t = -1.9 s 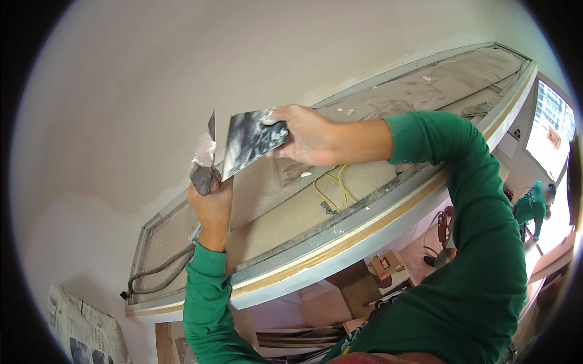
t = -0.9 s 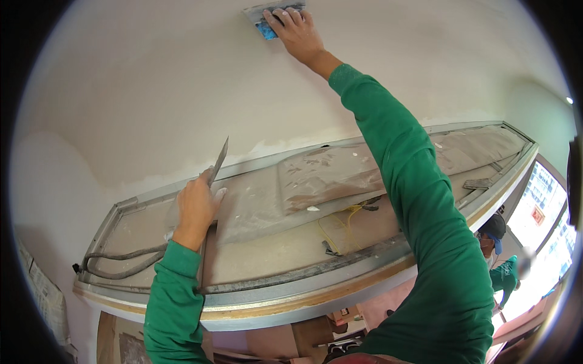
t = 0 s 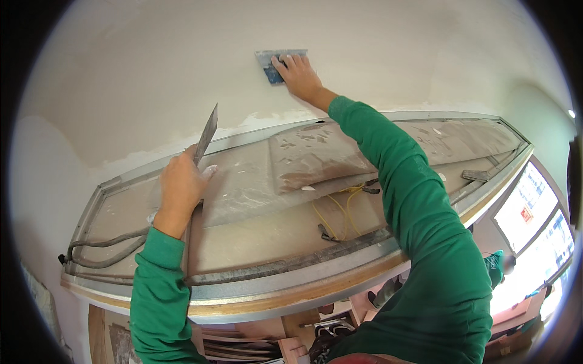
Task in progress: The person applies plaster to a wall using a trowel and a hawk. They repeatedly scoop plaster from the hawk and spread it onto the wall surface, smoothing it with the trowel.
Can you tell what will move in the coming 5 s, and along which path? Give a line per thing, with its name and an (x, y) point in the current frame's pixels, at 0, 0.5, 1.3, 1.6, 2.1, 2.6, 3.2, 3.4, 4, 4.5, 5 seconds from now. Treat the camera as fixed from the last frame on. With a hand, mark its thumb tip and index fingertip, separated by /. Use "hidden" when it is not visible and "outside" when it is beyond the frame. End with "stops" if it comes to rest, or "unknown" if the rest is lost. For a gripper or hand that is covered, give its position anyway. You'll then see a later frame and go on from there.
wide metal putty knife with yellow handle: (206, 138) (202, 143) (219, 165) (237, 178) (237, 177) (238, 179) (254, 177) (283, 204) (237, 118) (251, 157) (245, 159)
flat metal scraper with blue grip: (278, 65) (279, 120) (302, 31) outside (306, 26) (311, 96) (349, 208) (370, 202) (413, 168) (412, 192) (410, 188)
left hand: (212, 171)/(197, 153) (218, 170)/(203, 157) (208, 217)/(220, 189) (238, 210)/(235, 196) (237, 212)/(237, 195) (240, 214)/(238, 199) (247, 227)/(258, 210) (269, 266)/(292, 227) (268, 137)/(252, 139) (269, 168)/(253, 166) (265, 171)/(252, 168)
right hand: (289, 74)/(276, 58) (297, 125)/(281, 112) (315, 47)/(296, 26) outside (316, 39)/(304, 20) (322, 110)/(309, 93) (372, 210)/(365, 204) (387, 204)/(385, 192) (427, 179)/(419, 167) (429, 197)/(417, 188) (423, 197)/(415, 185)

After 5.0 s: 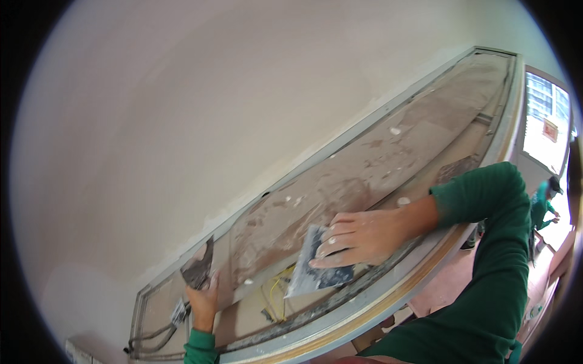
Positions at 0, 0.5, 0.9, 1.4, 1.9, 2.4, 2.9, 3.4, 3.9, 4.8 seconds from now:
wide metal putty knife with yellow handle: (200, 269) (195, 262) (184, 256) (131, 338) outside outside outside outside outside outside
flat metal scraper with blue grip: (318, 264) (323, 267) (320, 269) (296, 338) (254, 354) outside outside outside outside outside
left hand: (216, 272)/(209, 272) (210, 268)/(203, 277) (195, 259)/(188, 264) (157, 350)/(147, 341) outside outside outside outside outside unknown
right hand: (351, 258)/(315, 264) (351, 259)/(318, 268) (348, 262)/(317, 272) (350, 318)/(305, 333) (282, 356)/(265, 351) outside outside outside outside outside

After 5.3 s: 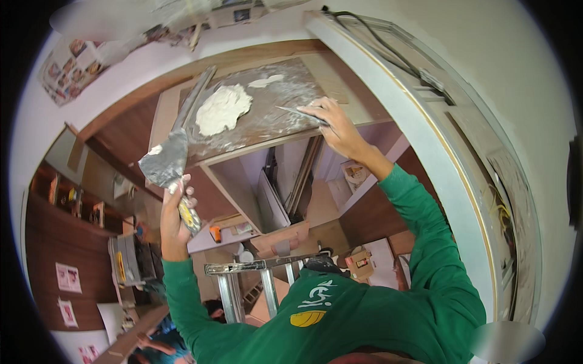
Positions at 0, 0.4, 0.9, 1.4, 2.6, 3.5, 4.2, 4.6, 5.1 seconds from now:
wide metal putty knife with yellow handle: (168, 164) (171, 165) (180, 166) (184, 164) (186, 165) (201, 167) (270, 160) (271, 172) (284, 129)
flat metal scraper with blue grip: (302, 115) (243, 102) (248, 108) (238, 101) (263, 103) (275, 116) (304, 149) (319, 137) (346, 161)
left hand: (182, 185)/(182, 173) (196, 171)/(196, 174) (202, 174)/(203, 176) (206, 173)/(205, 177) (207, 176)/(205, 180) (218, 186)/(218, 187) (281, 188)/(278, 182) (277, 206)/(268, 196) (297, 147)/(301, 130)
right hand: (324, 128)/(303, 111) (266, 102)/(241, 102) (267, 102)/(248, 108) (255, 98)/(239, 101) (279, 105)/(259, 104) (289, 105)/(277, 108) (335, 169)/(305, 147) (341, 154)/(321, 134) (371, 149)/(359, 143)

